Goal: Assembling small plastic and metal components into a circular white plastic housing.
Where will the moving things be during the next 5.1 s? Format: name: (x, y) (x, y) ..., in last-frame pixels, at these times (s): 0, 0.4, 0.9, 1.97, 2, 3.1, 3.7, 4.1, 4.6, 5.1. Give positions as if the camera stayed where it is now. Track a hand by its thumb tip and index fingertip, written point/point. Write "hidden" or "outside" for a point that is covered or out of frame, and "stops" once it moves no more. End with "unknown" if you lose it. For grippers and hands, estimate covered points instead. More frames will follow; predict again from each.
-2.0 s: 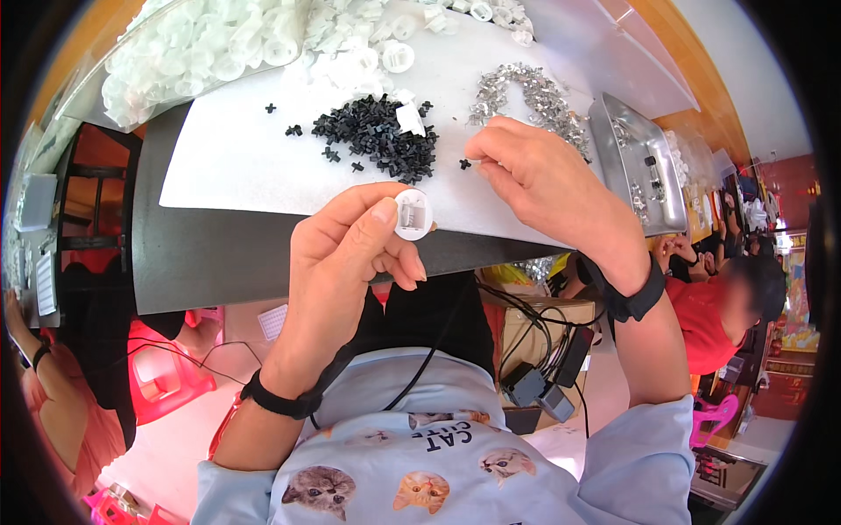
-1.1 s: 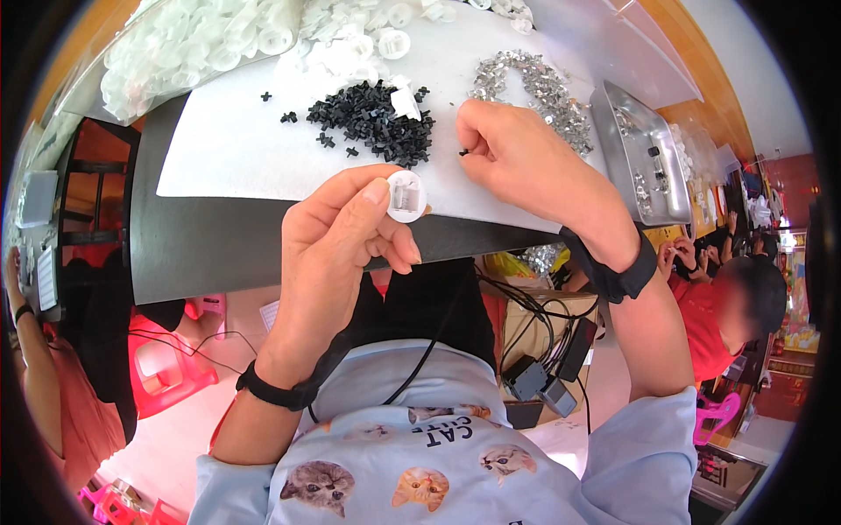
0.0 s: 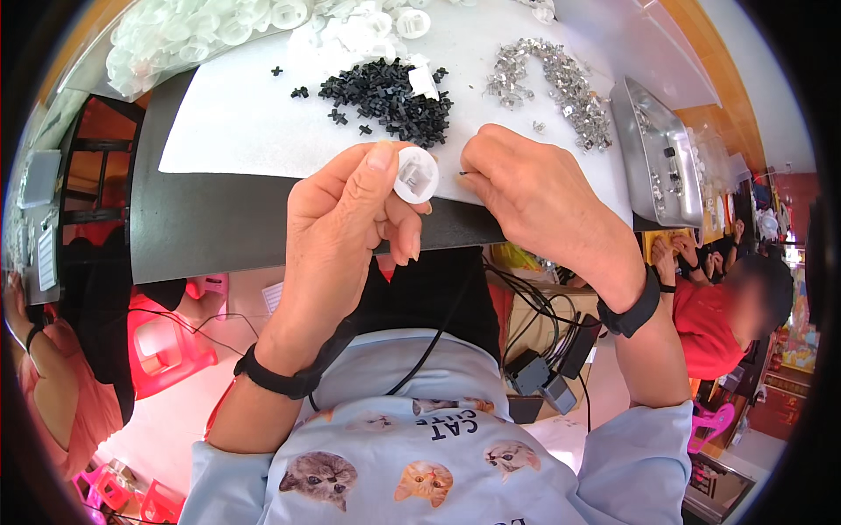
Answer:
round white plastic housing: (415, 175) (416, 183) (415, 186) (413, 176) (413, 176) (415, 187) (430, 193) (432, 198) (434, 198) (438, 199)
small black plastic cross: (464, 173) (429, 158) hidden hidden hidden hidden (425, 182) (429, 188) (431, 188) (435, 190)
left hand: (371, 145)/(420, 160) (373, 140)/(421, 172) (382, 125)/(418, 194) (376, 128)/(405, 206) (375, 127)/(405, 206) (378, 151)/(418, 195) (402, 185)/(434, 173) (406, 196)/(438, 182) (410, 199)/(441, 184) (415, 196)/(446, 182)
right hand: (476, 179)/(484, 175) (453, 164)/(465, 162) (438, 166)/(451, 159) (427, 152)/(436, 145) (426, 153)/(434, 146) (410, 170)/(438, 171) (446, 191)/(470, 210) (449, 199)/(472, 218) (452, 199)/(474, 220) (456, 199)/(477, 221)

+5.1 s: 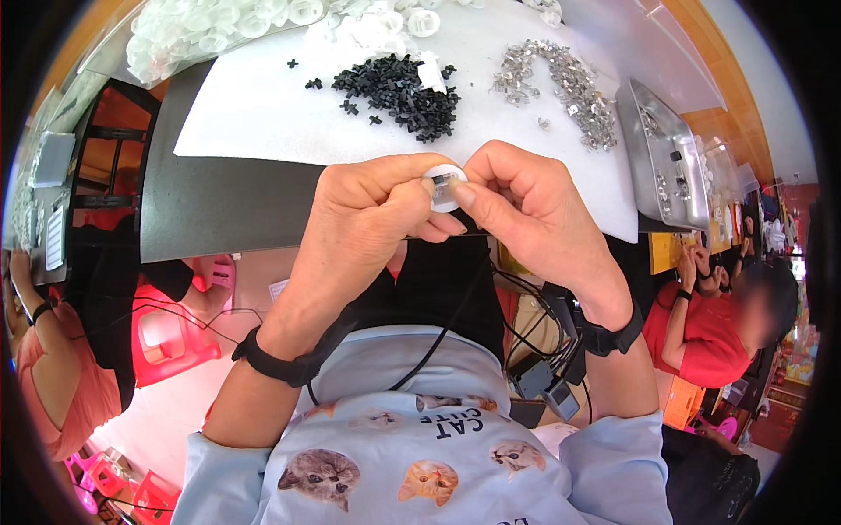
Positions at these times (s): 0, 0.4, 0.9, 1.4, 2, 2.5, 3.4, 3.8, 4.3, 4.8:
round white plastic housing: (444, 188) (447, 190) (447, 194) (441, 191) (685, 13) hidden hidden hidden hidden hidden
round white plastic housing: (422, 22) (422, 22) (422, 22) (422, 22) (422, 22) (422, 22) (433, 49) (441, 146) (452, 154) (438, 162)
left hand: (421, 183)/(453, 172) (428, 181)/(455, 174) (431, 183)/(455, 181) (437, 176)/(452, 169) (427, 172)/(449, 166) (426, 177)/(445, 176) (405, 157)/(431, 154) (418, 154)/(438, 130) (429, 160)/(446, 139) (417, 165)/(435, 151)
right hand: (461, 187)/(482, 210) (462, 192)/(475, 208) (467, 192)/(476, 210) (459, 195)/(469, 207) (707, 32)/(700, 34) (487, 67)/(474, 54) (450, 52)/(454, 57) (463, 165)/(473, 157) (463, 140)/(467, 159) (571, 128)/(569, 123)

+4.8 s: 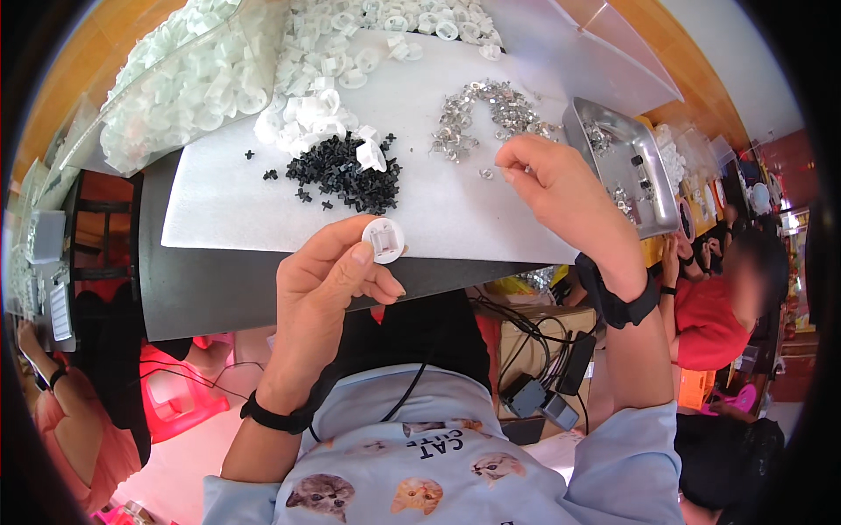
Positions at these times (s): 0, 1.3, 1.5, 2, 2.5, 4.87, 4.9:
round white plastic housing: (382, 240) (377, 239) (374, 241) (370, 237) (371, 235) (320, 232) (322, 232)
small silver metal clip: (486, 173) (376, 237) (376, 239) (371, 237) hidden (326, 233) (328, 233)
left hand: (365, 245)/(383, 224) (360, 232)/(384, 223) (358, 235)/(380, 225) (348, 232)/(374, 217) (353, 241)/(366, 214) (279, 225)/(323, 205) (280, 224)/(324, 205)
right hand: (512, 171)/(511, 165) (401, 237)/(412, 239) (402, 243)/(404, 239) (412, 260)/(394, 243) (387, 243)/(382, 240) (448, 208)/(425, 200) (448, 209)/(424, 201)

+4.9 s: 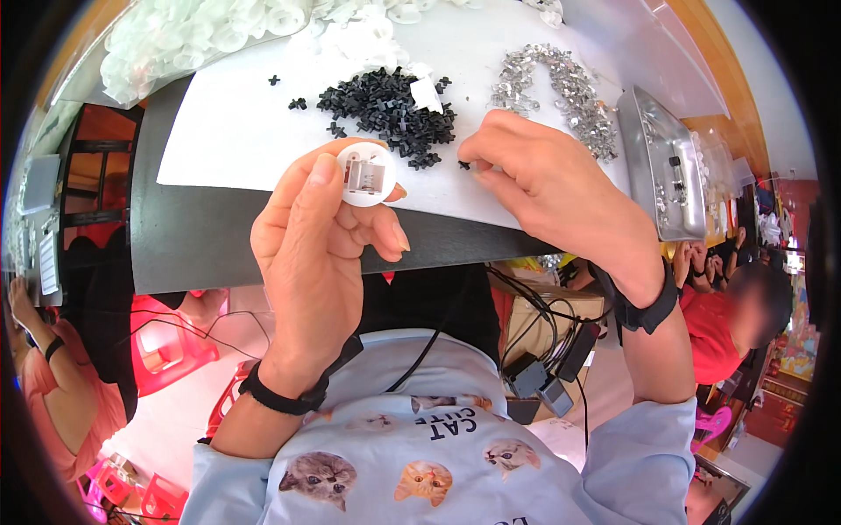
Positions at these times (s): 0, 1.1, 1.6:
round white plastic housing: (365, 175) (397, 173) (402, 172)
small silver metal clip: (371, 177) (399, 176) (406, 176)
small black plastic cross: (464, 164) hidden (488, 164)
left hand: (311, 160)/(366, 144) (347, 155)/(399, 144) (357, 151)/(408, 146)
right hand: (501, 171)/(475, 157) (514, 167)/(496, 160) (523, 170)/(510, 167)

